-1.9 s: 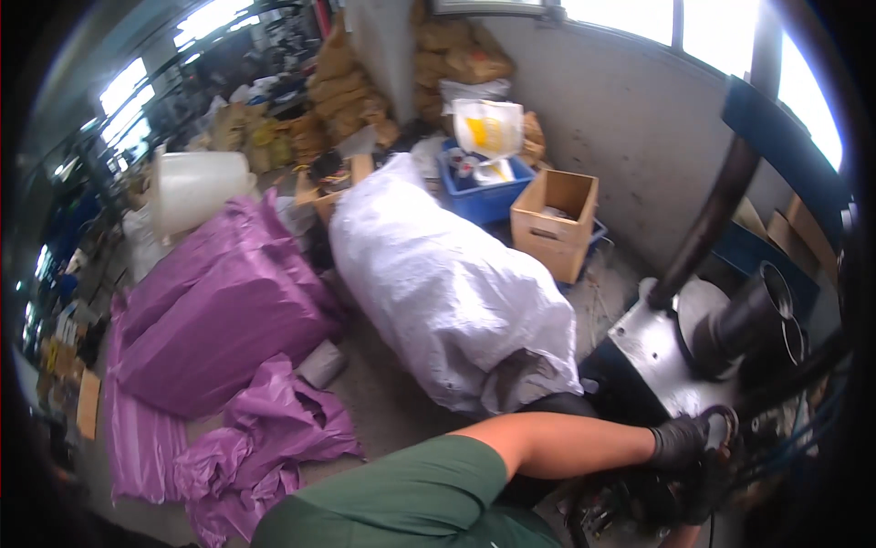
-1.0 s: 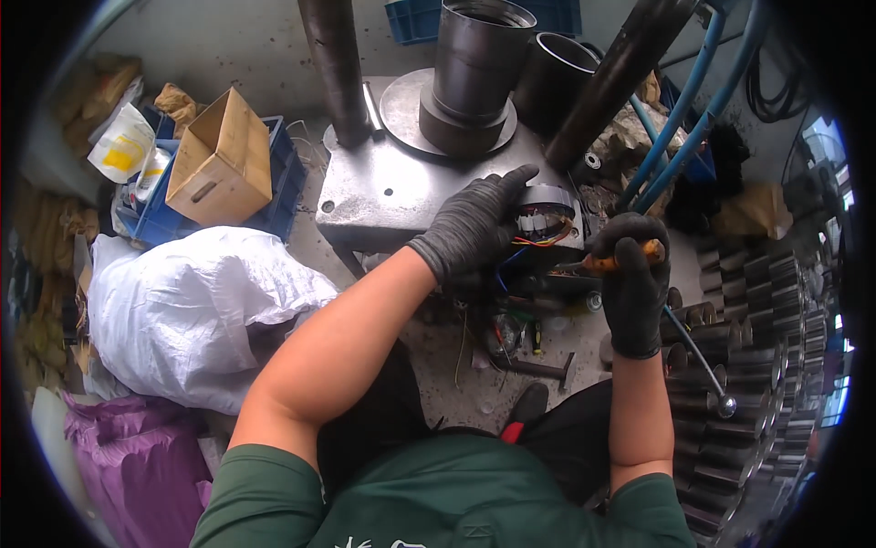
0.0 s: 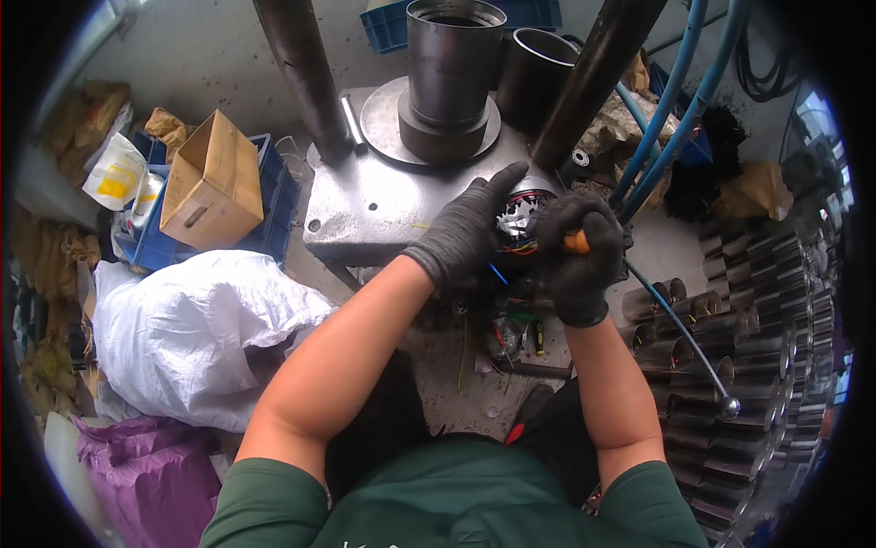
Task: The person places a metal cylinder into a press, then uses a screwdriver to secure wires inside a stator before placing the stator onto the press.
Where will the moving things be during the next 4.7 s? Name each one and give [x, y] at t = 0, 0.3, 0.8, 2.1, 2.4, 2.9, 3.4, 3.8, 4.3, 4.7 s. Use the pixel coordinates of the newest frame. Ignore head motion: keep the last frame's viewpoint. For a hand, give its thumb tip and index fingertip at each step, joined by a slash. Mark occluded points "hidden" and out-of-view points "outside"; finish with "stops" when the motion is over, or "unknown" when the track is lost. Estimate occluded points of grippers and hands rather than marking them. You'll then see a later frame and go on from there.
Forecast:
ring-shaped stator with coloured wires: [524, 221] [523, 219] [520, 216] [495, 204] [494, 206] [493, 208] [490, 209] [485, 214] [485, 219] [491, 219]
orange-handled screwdriver: [568, 241] [596, 249] [587, 247] [550, 349] stops
left hand: [527, 243]/[518, 163] [502, 232]/[513, 161] [504, 240]/[512, 163] [466, 235]/[469, 177] [483, 231]/[478, 170] [487, 224]/[479, 172] [484, 226]/[478, 175] [474, 228]/[474, 175] [475, 235]/[471, 179] [489, 234]/[471, 173]
right hand: [596, 214]/[565, 222] [603, 212]/[576, 219] [594, 220]/[567, 228] [557, 343]/[557, 342] [523, 320]/[525, 315] [502, 309]/[502, 301] [476, 308]/[477, 299] [476, 298]/[492, 276] [468, 296]/[471, 284] [500, 308]/[503, 297]

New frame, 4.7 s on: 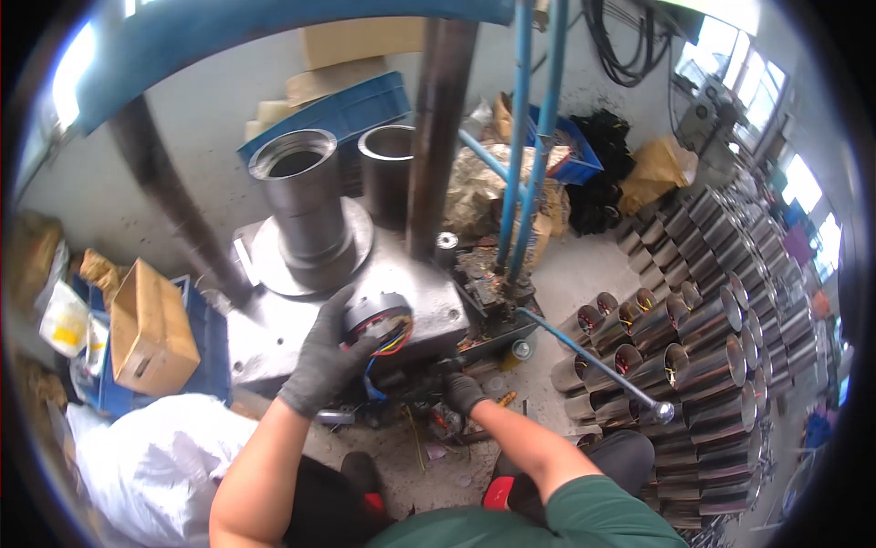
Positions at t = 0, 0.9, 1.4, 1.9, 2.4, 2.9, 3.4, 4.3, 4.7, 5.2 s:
ring-shaped stator with coloured wires: [379, 325] [390, 308] [386, 313] [375, 322] [375, 322] [392, 299] [389, 301] [394, 299] stops
flat metal file: hidden [490, 385] [507, 383] [476, 364] [486, 412] [526, 432] [418, 364] [407, 348] [417, 341] [411, 334]
dark rag: hidden [500, 352] [505, 366] [478, 342] [431, 356] [418, 449] stops
left hand: [379, 340]/[351, 289] [370, 323]/[351, 273] [376, 326]/[350, 270] [448, 396]/[450, 361] [417, 390]/[411, 360] [377, 328]/[357, 280] [380, 329]/[358, 303] [380, 331]/[355, 307] [376, 327]/[352, 304] [384, 326]/[359, 305]
right hand: [435, 388]/[436, 376] [489, 403]/[485, 384] [501, 384]/[496, 379] [456, 368]/[455, 355] [553, 393]/[527, 400] [530, 435]/[517, 404] [463, 407]/[459, 382] [430, 386]/[419, 365] [448, 388]/[444, 360] [431, 366]/[427, 334]

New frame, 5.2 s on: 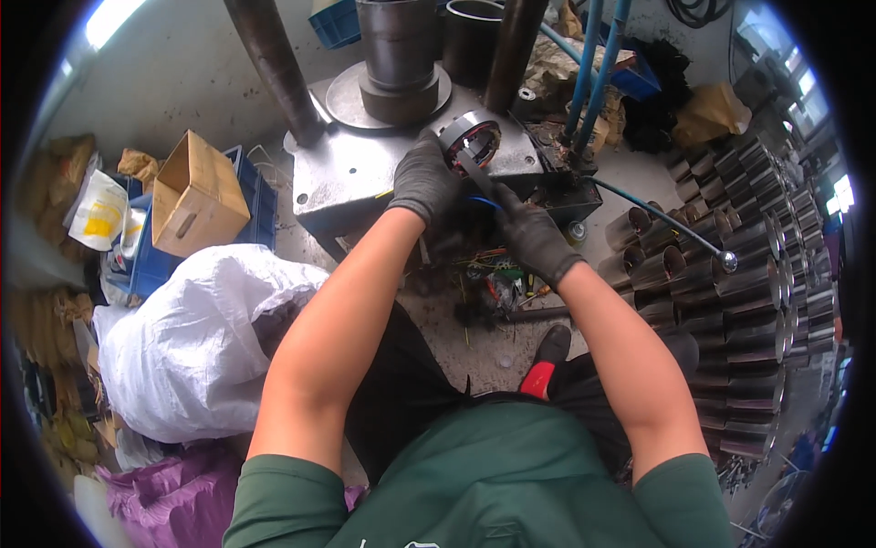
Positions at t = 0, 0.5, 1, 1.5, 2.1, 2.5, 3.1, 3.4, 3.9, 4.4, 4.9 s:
flat metal file: [482, 181] [482, 185] [486, 179] [500, 195] [493, 199] [489, 194] [498, 196] [495, 196] [500, 191] [484, 193] [477, 189]
right hand: [500, 213]/[497, 184] [490, 212]/[491, 186] [499, 204]/[498, 180] [518, 231]/[520, 217] [505, 227]/[503, 220] [508, 229]/[512, 229] [508, 215]/[508, 215] [506, 228]/[506, 221] [519, 221]/[522, 212] [500, 235]/[501, 230] [490, 229]/[485, 220]

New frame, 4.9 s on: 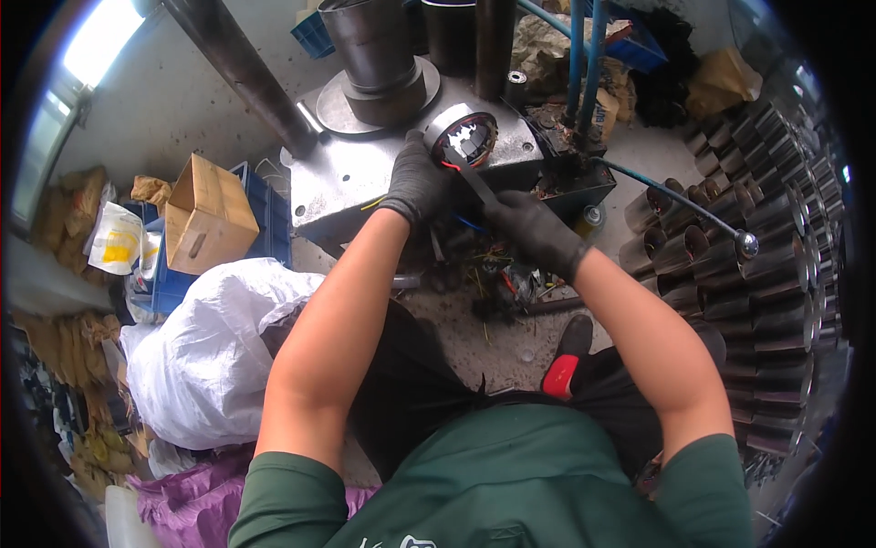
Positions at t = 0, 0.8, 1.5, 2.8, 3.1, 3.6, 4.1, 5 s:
ring-shaped stator with coloured wires: [461, 138] [465, 135] [454, 139] [493, 166] [501, 163] [473, 136] [454, 155] [446, 141]
flat metal file: [475, 182] [498, 191] [563, 180] [566, 108] [565, 109] [554, 126] [512, 201] [479, 187]
left hand: [460, 168]/[432, 144] [470, 168]/[411, 116] [459, 159]/[423, 119] [485, 177]/[484, 155] [488, 170]/[498, 158] [469, 164]/[436, 133] [430, 177]/[412, 145] [430, 171]/[406, 145]
right hand: [491, 223]/[487, 214] [515, 227]/[522, 222] [591, 237]/[576, 239] [542, 173]/[549, 165] [559, 157]/[553, 165] [566, 178]/[554, 179] [565, 240]/[557, 228] [513, 240]/[496, 221]

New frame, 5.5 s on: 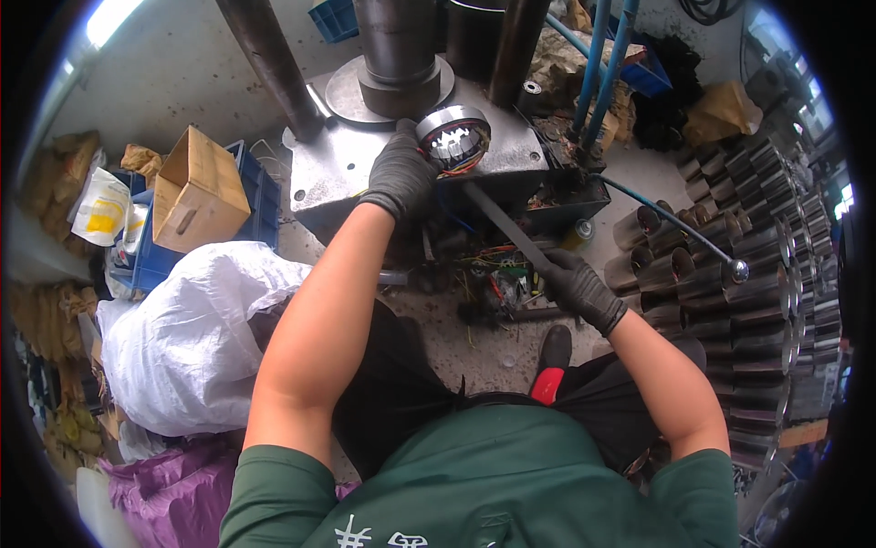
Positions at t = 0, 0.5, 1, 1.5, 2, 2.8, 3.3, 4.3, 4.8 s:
ring-shaped stator with coloured wires: [453, 140] [439, 139] [434, 164] [530, 209] [554, 194] [574, 227] [594, 220] [583, 211] [575, 214]
flat metal file: [509, 229] [552, 301] hidden hidden hidden hidden hidden hidden hidden
left hand: [436, 159]/[417, 136] [424, 144]/[406, 126] [434, 143]/[437, 125] [521, 189]/[526, 173] [489, 169]/[486, 158] [568, 222]/[571, 208] [583, 250]/[578, 201] [552, 235]/[554, 172] [562, 237]/[573, 183]
right hand: [535, 269]/[531, 263] [540, 322]/[539, 328] [508, 277]/[514, 271] [578, 196]/[527, 205] [578, 185]/[550, 176] [613, 207]/[575, 192] [636, 203]/[587, 192] [651, 201]/[595, 173] [607, 190]/[581, 185]

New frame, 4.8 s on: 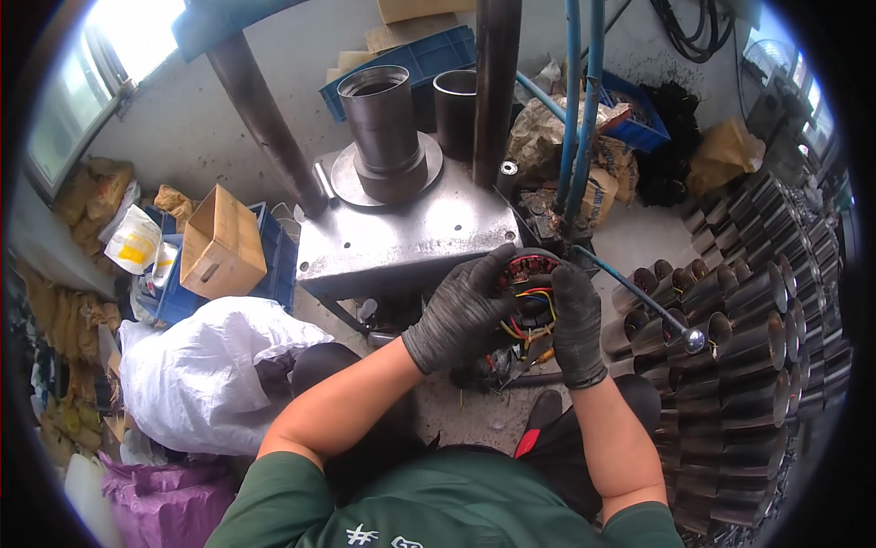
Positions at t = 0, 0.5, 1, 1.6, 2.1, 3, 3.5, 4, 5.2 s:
ring-shaped stator with coloured wires: [530, 290] [420, 113] [370, 67] [372, 73] [370, 73] [386, 64] [372, 69] stops
left hand: [518, 312]/[525, 263] [447, 150]/[426, 116] [384, 86]/[366, 80] [382, 96]/[366, 81] [378, 95]/[361, 69] [396, 69]/[381, 79] [383, 97]/[372, 79] [375, 102]/[371, 78] [380, 103]/[355, 94]
right hand: [560, 267]/[542, 261] [558, 263]/[538, 262] [520, 281]/[506, 273] [486, 311]/[488, 278] [469, 348]/[468, 323] [477, 366]/[476, 343] [474, 377]/[470, 351] [476, 384]/[473, 360] [482, 386]/[482, 367]

